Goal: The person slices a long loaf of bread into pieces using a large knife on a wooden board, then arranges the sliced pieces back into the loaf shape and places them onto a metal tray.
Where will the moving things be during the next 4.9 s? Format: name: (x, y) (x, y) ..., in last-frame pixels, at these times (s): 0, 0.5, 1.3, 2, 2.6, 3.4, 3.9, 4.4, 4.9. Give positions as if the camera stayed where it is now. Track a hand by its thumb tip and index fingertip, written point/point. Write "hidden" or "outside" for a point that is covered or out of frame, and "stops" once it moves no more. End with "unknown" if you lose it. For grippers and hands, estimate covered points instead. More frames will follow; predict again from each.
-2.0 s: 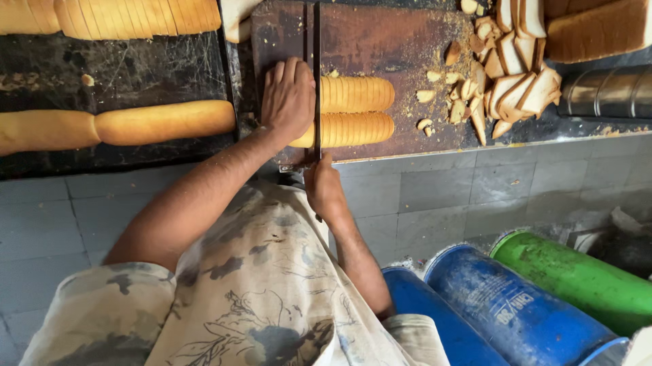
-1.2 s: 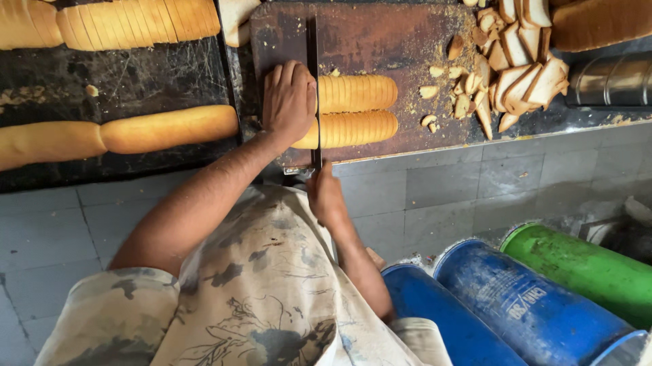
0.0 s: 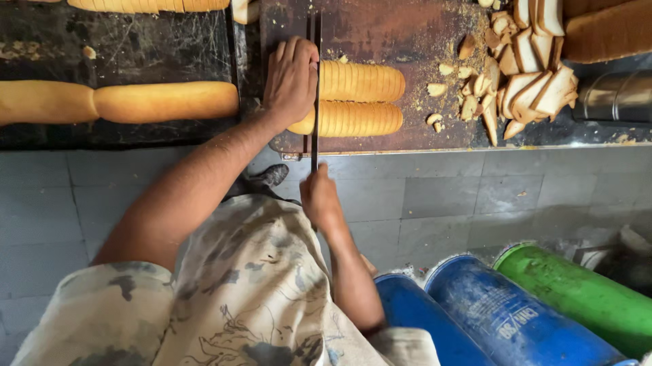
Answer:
long bread knife: (316, 114) (318, 105) (318, 99) (315, 134) (317, 82) (313, 128) (310, 125) (338, 92) (314, 91)
left hand: (308, 67)/(312, 59) (310, 62)/(312, 54) (304, 66)/(309, 54) (308, 62)/(312, 55) (302, 63)/(307, 50) (302, 64)/(310, 53) (305, 62)/(312, 51) (299, 51)/(300, 44) (306, 108)/(308, 62)
right hand: (304, 177)/(314, 173) (303, 171)/(314, 167) (305, 171)/(315, 167) (308, 192)/(316, 189) (307, 148)/(317, 142) (304, 193)/(313, 186) (301, 182)/(309, 177) (323, 158)/(333, 159) (307, 161)/(317, 156)

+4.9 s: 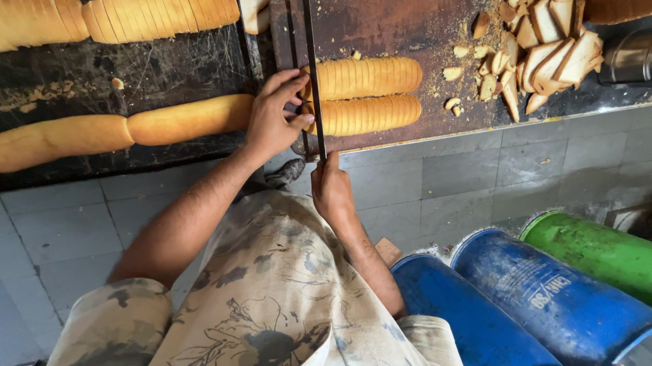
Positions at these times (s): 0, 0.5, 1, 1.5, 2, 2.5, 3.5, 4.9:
long bread knife: (317, 100) (314, 103) (311, 98) (313, 103) (370, 114) (357, 124) (313, 125) (302, 115)
left hand: (310, 118)/(307, 74) (310, 117)/(308, 80) (309, 119)/(308, 83) (311, 118)/(307, 87) (311, 99)/(304, 66) (312, 94)/(310, 72) (294, 115)/(291, 104) (297, 123)/(294, 120)
right hand: (317, 168)/(326, 163) (313, 173)/(321, 167) (307, 165)/(317, 159) (310, 172)/(319, 163) (349, 183)/(355, 187) (345, 189)/(352, 193) (321, 186)/(329, 181) (302, 182)/(312, 178)

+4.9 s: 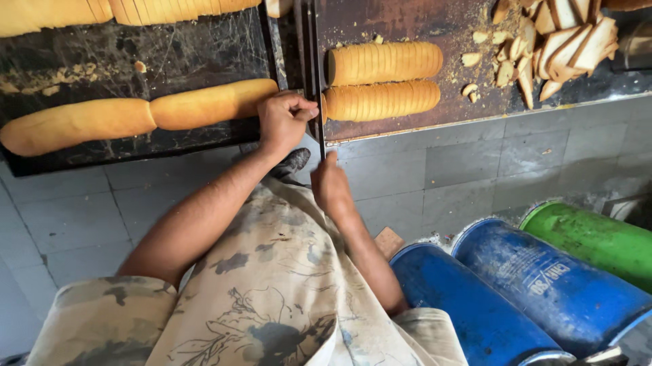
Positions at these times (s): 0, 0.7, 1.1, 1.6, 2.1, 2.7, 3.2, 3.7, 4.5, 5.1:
long bread knife: (319, 102) (361, 78) (582, 27) outside outside stops
sliced golden loaf: (385, 63) (385, 63) (385, 63) (385, 63) (385, 63) outside (359, 2) outside outside outside
left hand: (315, 109)/(312, 106) (342, 104)/(348, 89) (473, 22)/outside (329, 86)/(315, 58) (315, 36)/(308, 19) (330, 19)/outside (307, 20)/outside (108, 42)/outside (55, 33)/outside (53, 27)/outside
right hand: (317, 170)/(327, 166) (341, 151)/(350, 138) (511, 80)/(507, 81) (468, 65)/(485, 56) (463, 39)/(471, 30) (410, 29)/outside (391, 35)/outside (192, 30)/outside (149, 20)/outside (170, 15)/outside

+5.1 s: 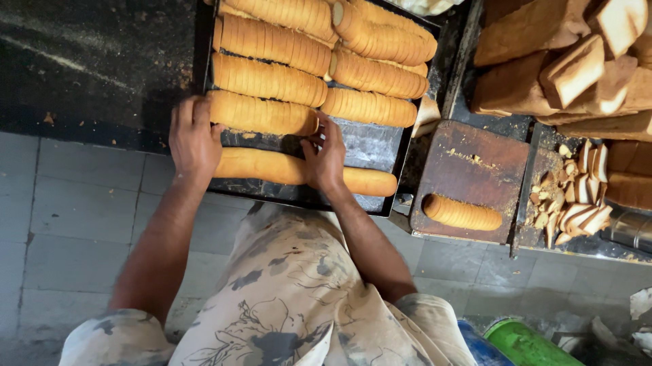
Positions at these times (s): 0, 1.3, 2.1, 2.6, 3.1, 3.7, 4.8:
long bread knife: (526, 188) (529, 202) (452, 217) (437, 234) (429, 228) (433, 203) (531, 189)
sliced golden loaf: (263, 114) (287, 118) stops
left hand: (222, 129)/(212, 99) (431, 213)/(435, 204) (423, 209)/(424, 206) (425, 209)/(427, 207) (428, 209)/(429, 209) (429, 214)/(428, 211) (457, 215)/(469, 187)
right hand: (305, 142)/(318, 114) (504, 245)/(518, 240) (427, 256)/(429, 259) (413, 280)/(415, 279) (403, 271)/(407, 268) (403, 248)/(409, 243) (511, 226)/(521, 227)

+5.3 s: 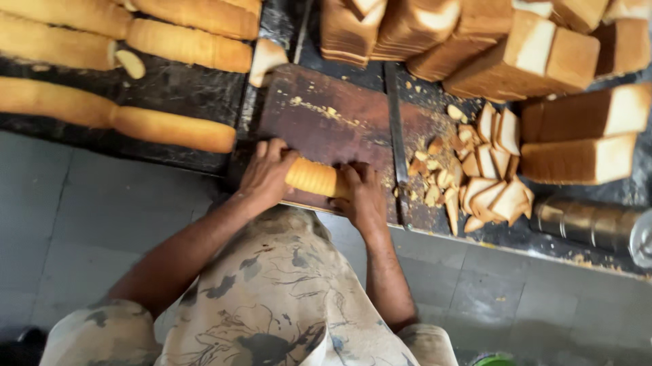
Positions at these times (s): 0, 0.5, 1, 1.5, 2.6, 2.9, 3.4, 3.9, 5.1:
long bread knife: (397, 142) (397, 142) (397, 142) (397, 142) (397, 142) (397, 142) (397, 142) (397, 142) (420, 154)
sliced golden loaf: (314, 178) (254, 127) (199, 74) (207, 71) stops
wider unsliced golden loaf: (53, 102) (53, 102) (53, 102) (53, 102) (90, 106) (88, 109) (86, 110) (72, 91) (268, 183)
narrower unsliced golden loaf: (174, 129) (174, 129) (174, 129) (174, 129) (211, 134) (213, 137) (213, 135) (222, 133) (293, 181)
left hand: (292, 191)/(297, 154) (230, 138)/(234, 100) (175, 92)/(170, 49) (178, 111)/(171, 63) (96, 130)/(105, 87) (93, 130)/(104, 94) (93, 131)/(105, 94) (82, 104)/(106, 86) (269, 184)/(302, 162)
right hand: (332, 204)/(344, 166) (278, 152)/(280, 115) (223, 102)/(218, 59) (155, 98)/(168, 85) (214, 155)/(211, 113) (215, 158)/(212, 118) (215, 155)/(208, 117) (221, 149)/(214, 116) (418, 215)/(434, 212)

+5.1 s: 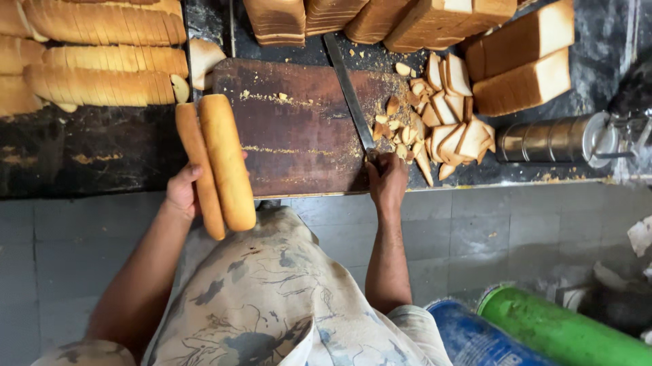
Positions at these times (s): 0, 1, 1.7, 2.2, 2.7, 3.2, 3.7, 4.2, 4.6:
long bread knife: (352, 107) (351, 147) (387, 136) (376, 146) (350, 149) (337, 159) (362, 146) (329, 141) (329, 158)
wider unsliced golden loaf: (201, 171) (156, 193) (286, 156) (288, 119) (288, 134) (286, 134) (274, 132) stops
narrower unsliced golden loaf: (227, 163) (187, 181) (281, 178) (295, 149) (291, 164) (286, 165) (275, 164) stops
left hand: (198, 170)/(233, 143) (155, 201)/(190, 161) (290, 175)/(300, 139) (304, 126)/(306, 94) (298, 182)/(317, 124) (276, 182)/(247, 125) (310, 153)/(299, 127) (325, 134)/(320, 119) (327, 134)/(324, 119)
right hand: (368, 165)/(382, 158) (347, 203)/(351, 184) (390, 189)/(397, 169) (387, 205)/(394, 186) (354, 208)/(359, 189) (334, 214)/(340, 194) (345, 204)/(347, 202) (326, 196)/(331, 197) (326, 215)/(333, 216)

